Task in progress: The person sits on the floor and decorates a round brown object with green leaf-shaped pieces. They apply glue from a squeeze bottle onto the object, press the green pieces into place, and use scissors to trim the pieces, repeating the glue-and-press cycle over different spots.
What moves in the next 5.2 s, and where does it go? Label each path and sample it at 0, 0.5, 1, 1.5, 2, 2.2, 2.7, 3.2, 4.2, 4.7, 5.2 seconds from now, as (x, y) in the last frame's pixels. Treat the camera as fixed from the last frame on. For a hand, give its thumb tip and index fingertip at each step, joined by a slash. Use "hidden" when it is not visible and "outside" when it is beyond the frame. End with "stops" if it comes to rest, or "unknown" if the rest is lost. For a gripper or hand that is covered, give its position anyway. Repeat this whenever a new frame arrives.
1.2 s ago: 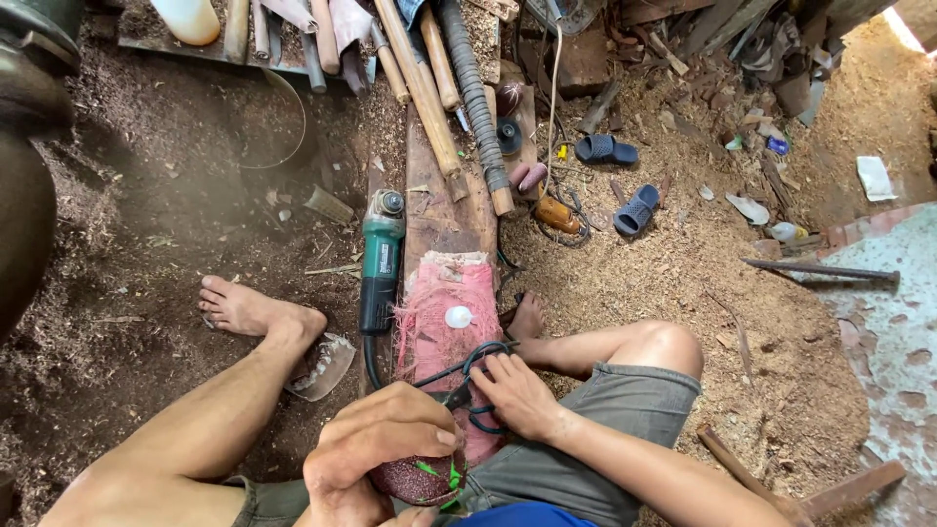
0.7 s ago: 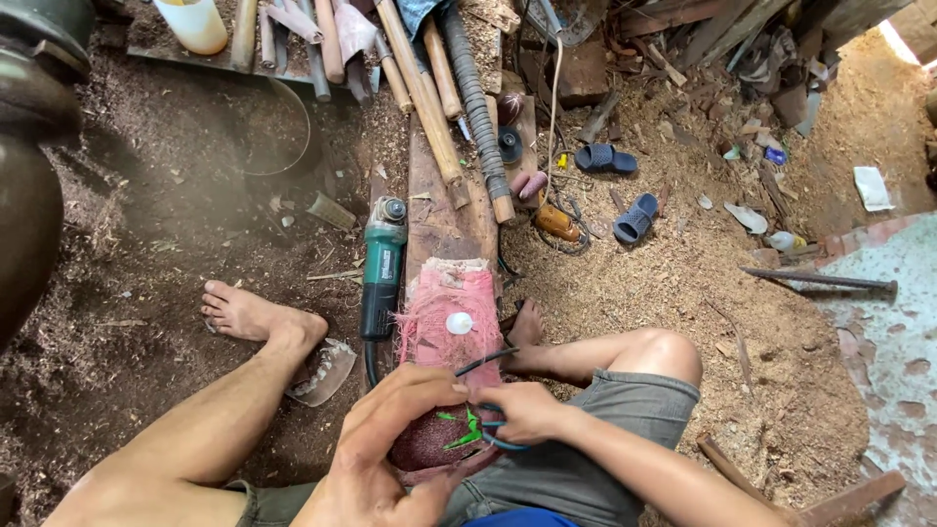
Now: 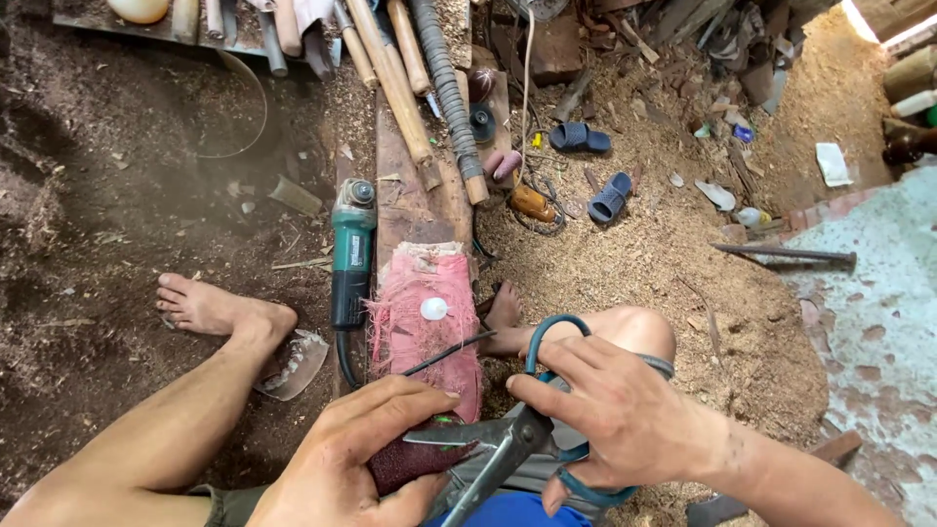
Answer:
round brown object with green leaves: (413, 458) (437, 474) (430, 461) (423, 474) (414, 464) (396, 430) (402, 456) (382, 465) (327, 430) (340, 437) (342, 446)
scissors with teal handles: (524, 433) (532, 449) (539, 428) (545, 432) (568, 400) (551, 356) (444, 388) (425, 398) stops
small white glue squeeze bottle: (433, 309) (433, 309) (433, 309) (433, 309) (433, 309) (433, 309) (433, 309) (433, 309) (569, 416) (557, 467) (553, 469)
left hand: (426, 484)/(442, 404) (448, 506)/(473, 430) (453, 488)/(459, 419) (456, 492)/(454, 420) (444, 495)/(437, 418) (426, 473)/(412, 382) (419, 487)/(427, 412) (409, 485)/(407, 415) (349, 450)/(352, 427) (372, 451)/(372, 451) (379, 459)/(380, 459)
right hand: (549, 513)/(516, 384) (565, 526)/(506, 408) (565, 523)/(503, 391) (553, 525)/(523, 416) (567, 455)/(559, 386) (535, 408)/(540, 331) (456, 411)/(435, 377) (466, 354)/(464, 343) (559, 463)/(574, 378) (520, 507)/(547, 420) (515, 505)/(539, 423)

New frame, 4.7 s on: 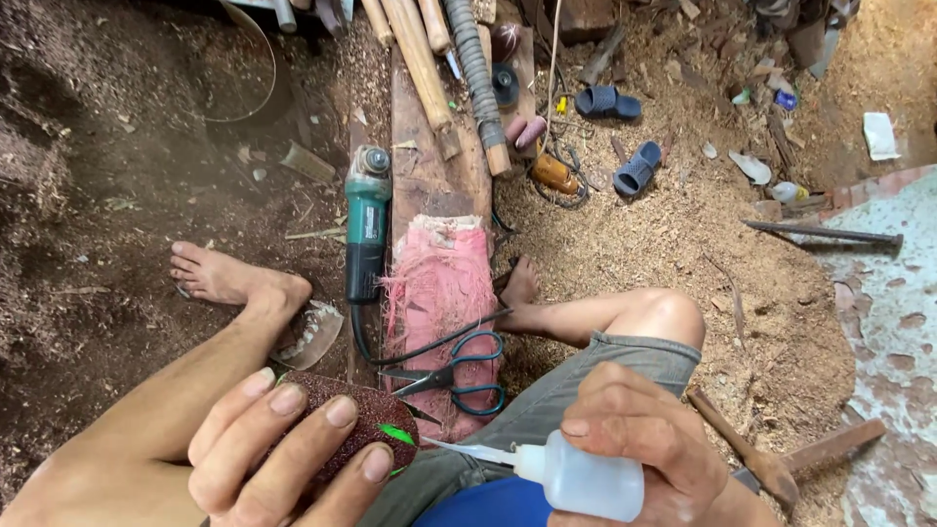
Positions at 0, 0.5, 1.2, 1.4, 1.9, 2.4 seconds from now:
round brown object with green leaves: (351, 430) (354, 442) (352, 433) (354, 429) (360, 425) (337, 393)
small white glue squeeze bottle: (586, 477) (583, 484) (575, 487) (572, 486) (574, 491) (538, 321)
left hand: (385, 446)/(385, 448) (393, 455)/(394, 458) (387, 443)/(379, 443) (392, 440)/(381, 439) (396, 448)/(380, 432) (354, 387)/(300, 358)
right hand: (540, 511)/(578, 429) (536, 512)/(571, 435) (528, 517)/(567, 433) (526, 518)/(561, 431) (528, 516)/(566, 437) (529, 343)/(544, 289)

